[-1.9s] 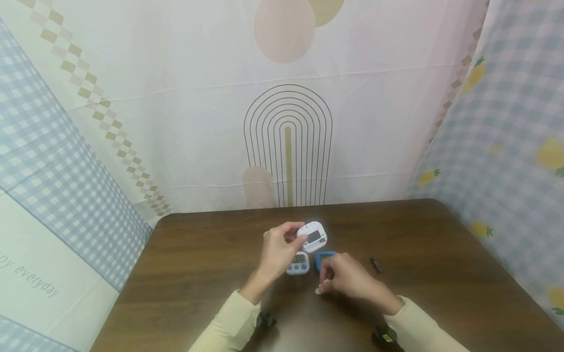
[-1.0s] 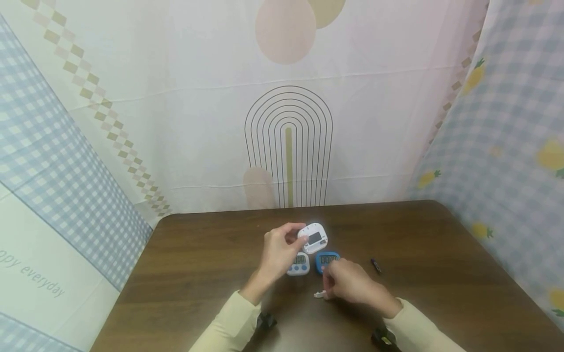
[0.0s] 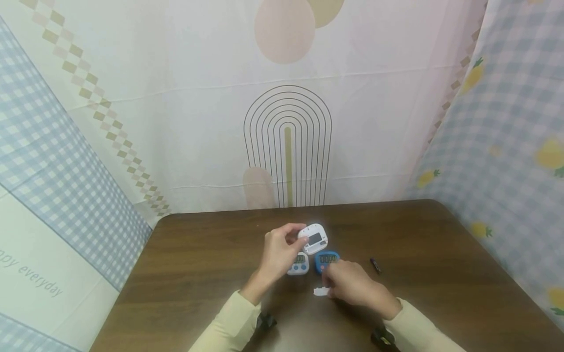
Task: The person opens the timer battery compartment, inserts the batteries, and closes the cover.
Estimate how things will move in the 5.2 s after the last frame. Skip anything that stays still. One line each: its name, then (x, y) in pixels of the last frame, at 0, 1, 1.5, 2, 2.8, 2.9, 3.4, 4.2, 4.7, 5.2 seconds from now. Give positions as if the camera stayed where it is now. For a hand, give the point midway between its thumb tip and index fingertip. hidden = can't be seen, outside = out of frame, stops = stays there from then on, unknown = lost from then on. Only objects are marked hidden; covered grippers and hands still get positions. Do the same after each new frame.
right hand: (331, 292) (335, 281) (347, 269) (360, 265) (370, 265) (372, 263) (396, 255) (410, 253) (396, 249) (383, 248)

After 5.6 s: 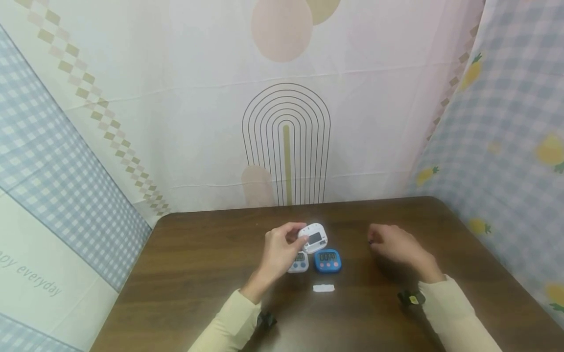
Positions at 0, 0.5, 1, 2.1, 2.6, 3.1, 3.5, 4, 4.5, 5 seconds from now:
small black battery: hidden (363, 237) (350, 235) (325, 244) (319, 251) (322, 253) hidden hidden hidden (325, 249)
right hand: (372, 244) (364, 241) (350, 238) (327, 247) (321, 254) (325, 254) (321, 257) (319, 258) (320, 258) (324, 239)

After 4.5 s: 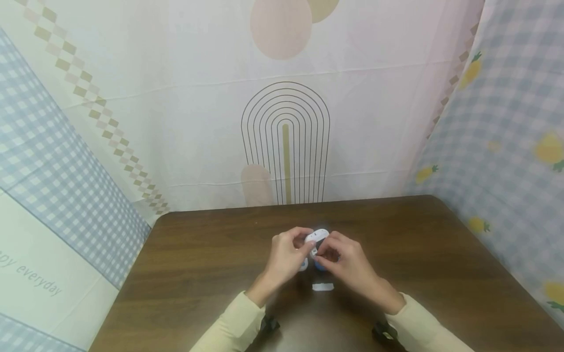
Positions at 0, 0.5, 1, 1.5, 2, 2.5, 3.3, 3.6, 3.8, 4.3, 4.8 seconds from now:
right hand: (319, 257) (323, 238) (321, 240) (322, 241) (324, 239) (325, 238) (326, 238) (324, 238) (324, 239) (320, 264) (324, 280)

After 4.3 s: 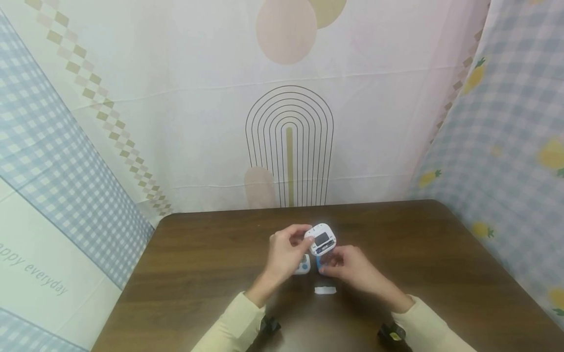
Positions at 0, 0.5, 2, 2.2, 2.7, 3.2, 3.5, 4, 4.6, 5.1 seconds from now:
white battery cover: (325, 290) (325, 290) (323, 290) (323, 289) (324, 290) (322, 293) (321, 290) (318, 281) (319, 266) (322, 254)
right hand: (323, 267) (327, 283) (331, 289) (333, 288) (334, 287) (332, 293) (330, 290) (324, 282) (322, 267) (326, 255)

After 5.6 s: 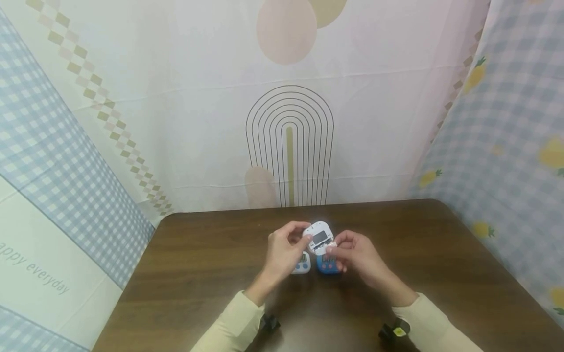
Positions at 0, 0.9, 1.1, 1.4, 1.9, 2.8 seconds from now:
right hand: (330, 249) (328, 244) (327, 244) (326, 241) (327, 242) (317, 242)

